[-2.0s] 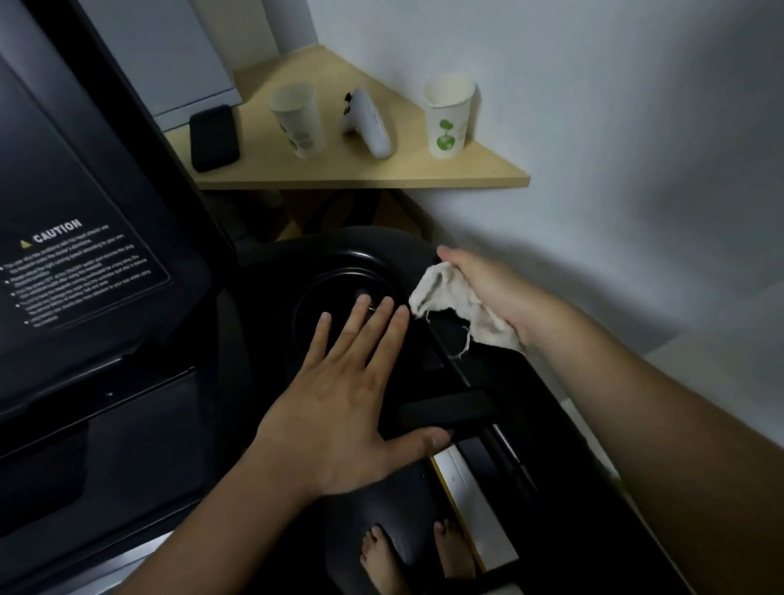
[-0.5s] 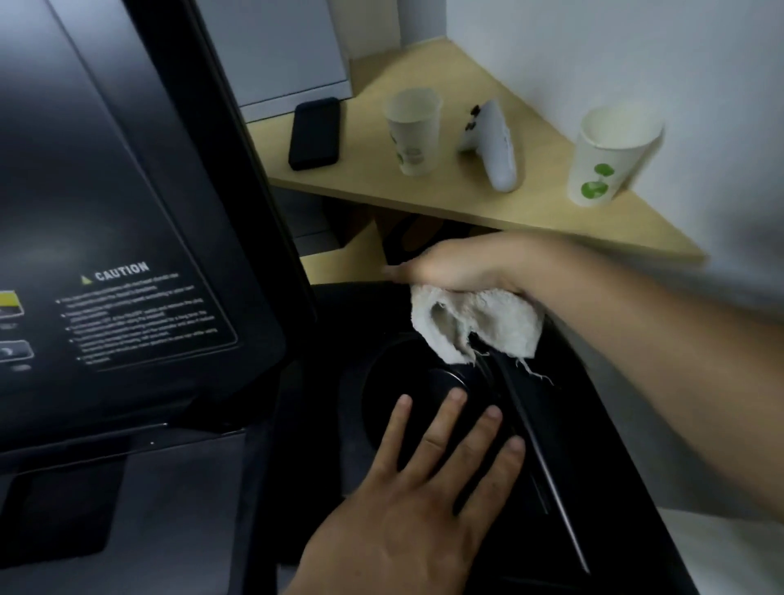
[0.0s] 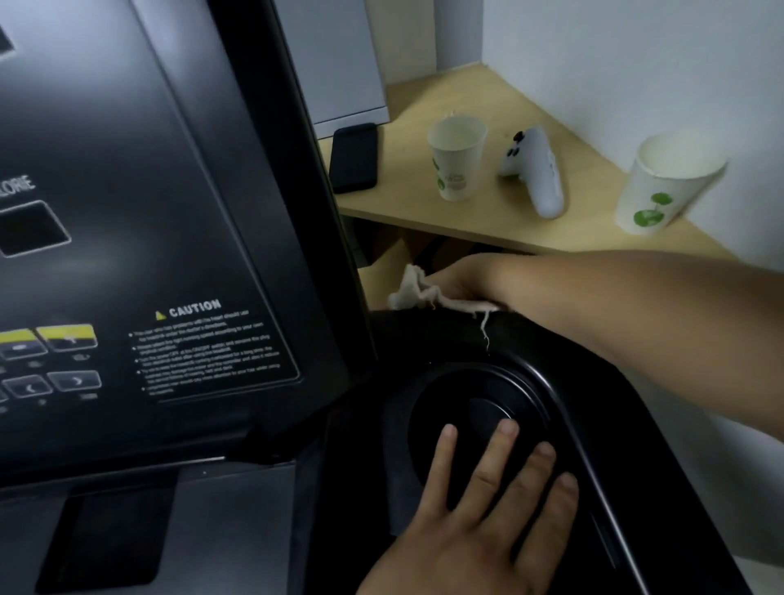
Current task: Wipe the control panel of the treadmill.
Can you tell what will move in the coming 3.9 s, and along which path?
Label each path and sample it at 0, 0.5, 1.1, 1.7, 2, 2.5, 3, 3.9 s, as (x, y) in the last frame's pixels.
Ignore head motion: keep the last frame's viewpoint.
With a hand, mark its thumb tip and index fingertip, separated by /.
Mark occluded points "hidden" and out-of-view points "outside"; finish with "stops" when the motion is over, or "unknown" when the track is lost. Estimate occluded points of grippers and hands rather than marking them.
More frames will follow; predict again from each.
white cleaning cloth: (560, 361) (597, 371) (590, 437) (473, 578) outside outside outside outside
left hand: (530, 523)/(536, 473) outside/(584, 465) outside/(548, 509) outside/(399, 520) outside/(420, 542) outside outside outside

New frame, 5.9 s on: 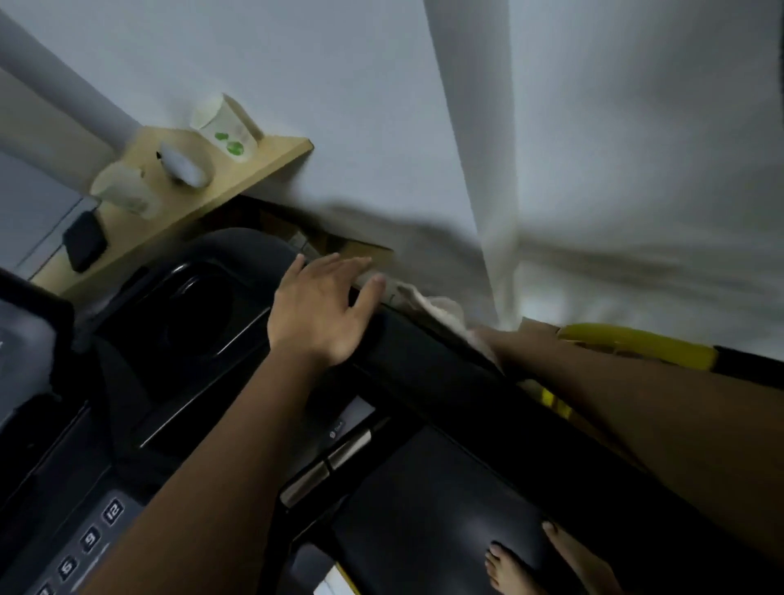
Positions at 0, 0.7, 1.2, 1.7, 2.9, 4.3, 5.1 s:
white cleaning cloth: hidden hidden (390, 351) (444, 420) (363, 445) (324, 553) (328, 426)
left hand: (379, 274)/(369, 258) (377, 275)/(364, 264) (378, 287)/(361, 268) (411, 320)/(401, 305) (283, 541)/(232, 486) (140, 471)/(122, 412) (338, 494)/(327, 447)

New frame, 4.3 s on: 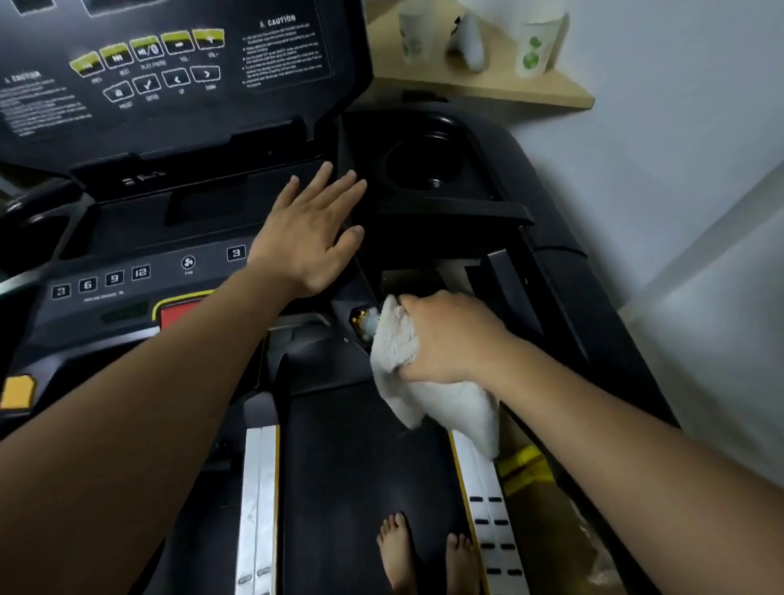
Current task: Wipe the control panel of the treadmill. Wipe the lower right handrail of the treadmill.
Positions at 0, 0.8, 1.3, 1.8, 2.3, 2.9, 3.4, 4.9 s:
white cleaning cloth: (423, 386) (562, 301) (560, 327) (574, 284) (563, 262) (583, 290) (569, 290) (598, 311)
left hand: (356, 227)/(358, 180) (500, 353)/(503, 320) (526, 277)/(532, 268) (514, 230)/(514, 233) (599, 297)/(569, 248) (606, 329)/(586, 273) (604, 339)/(579, 276) (647, 362)/(582, 323)
right hand: (399, 366)/(400, 312) (580, 261)/(530, 242) (595, 319)/(600, 264) (676, 198)/(696, 224) (588, 265)/(588, 260) (597, 308)/(587, 297) (592, 309)/(573, 303) (623, 325)/(598, 315)

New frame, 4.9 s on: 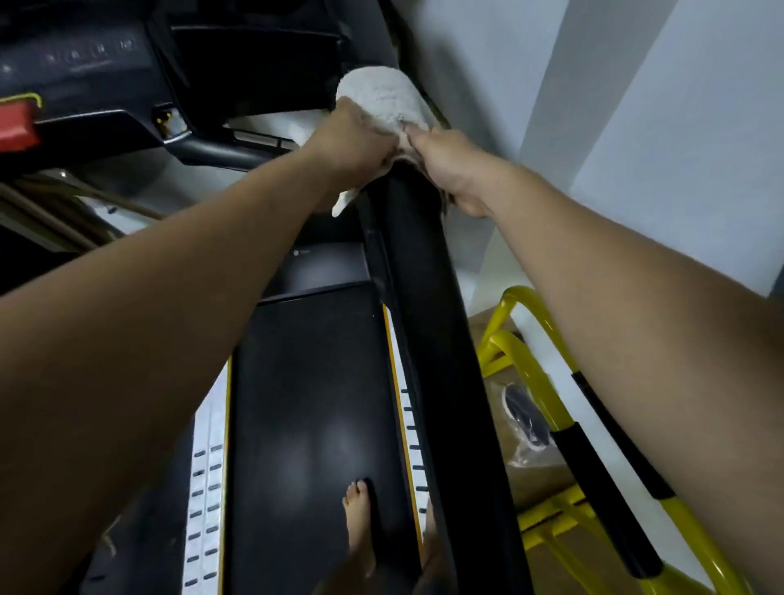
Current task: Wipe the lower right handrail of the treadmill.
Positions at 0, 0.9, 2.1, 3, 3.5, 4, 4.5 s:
white cleaning cloth: (382, 110) (381, 159) (389, 206) (394, 169) (393, 120) (403, 117) (408, 115)
left hand: (403, 143)/(373, 127) (376, 200)/(394, 207) (370, 234)/(365, 224) (409, 209)/(375, 173) (429, 128)/(443, 106) (422, 103)/(447, 95) (421, 117)/(440, 119)
right hand: (404, 123)/(413, 137) (390, 159)/(410, 128) (363, 221)/(407, 134) (410, 171)/(395, 192) (434, 152)/(442, 139) (428, 152)/(418, 152) (445, 183)/(417, 183)

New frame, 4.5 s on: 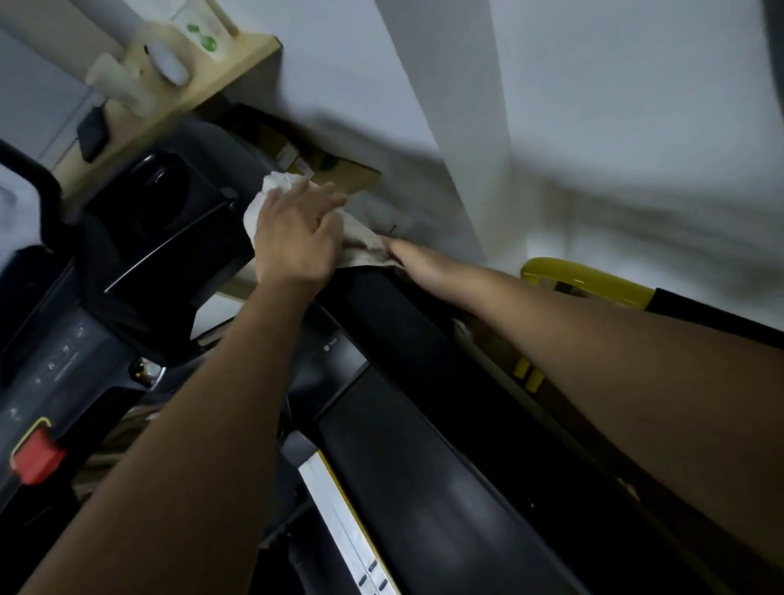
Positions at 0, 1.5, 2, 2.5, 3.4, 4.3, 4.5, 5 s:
white cleaning cloth: (321, 227) (353, 290) (378, 347) (372, 347) (469, 445) (446, 407) (439, 369) (470, 372)
left hand: (331, 226)/(350, 207) (373, 315)/(378, 258) (361, 359)/(346, 322) (376, 358)/(356, 336) (481, 459)/(457, 400) (484, 452)/(399, 394) (448, 386)/(401, 337) (469, 366)/(460, 311)
right hand: (391, 257)/(370, 267) (412, 299)/(407, 283) (383, 345)/(351, 296) (383, 372)/(327, 336) (450, 477)/(418, 456) (478, 411)/(458, 384) (484, 402)/(474, 391) (502, 372)/(491, 403)

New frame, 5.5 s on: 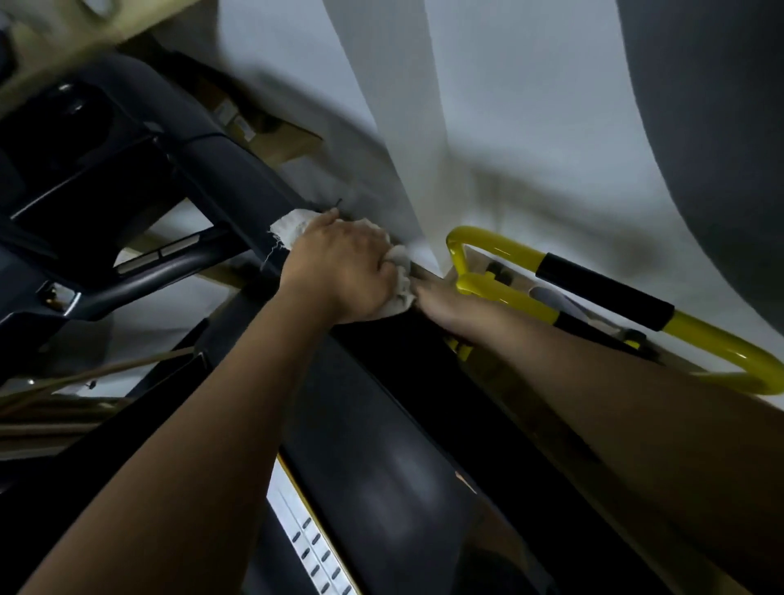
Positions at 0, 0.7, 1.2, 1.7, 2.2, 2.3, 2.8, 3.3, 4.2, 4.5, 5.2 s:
white cleaning cloth: (365, 258) (405, 282) (401, 280) (375, 274) (325, 259) (338, 284) (370, 355) (380, 369) (418, 409) (425, 410) (374, 373)
left hand: (399, 260)/(383, 253) (427, 267)/(426, 275) (426, 292)/(399, 286) (391, 298)/(376, 267) (374, 309)/(331, 265) (383, 335)/(327, 294) (388, 399)/(356, 369) (399, 406)/(370, 372) (465, 461)/(448, 412) (443, 439)/(433, 395) (396, 391)/(386, 352)
right hand: (398, 293)/(382, 299) (439, 335)/(417, 337) (430, 318)/(411, 318) (412, 313)/(388, 309) (379, 294)/(358, 274) (398, 322)/(380, 298) (384, 350)/(376, 307) (379, 372)/(362, 328) (405, 429)/(378, 327) (418, 430)/(374, 350) (383, 414)/(347, 336)

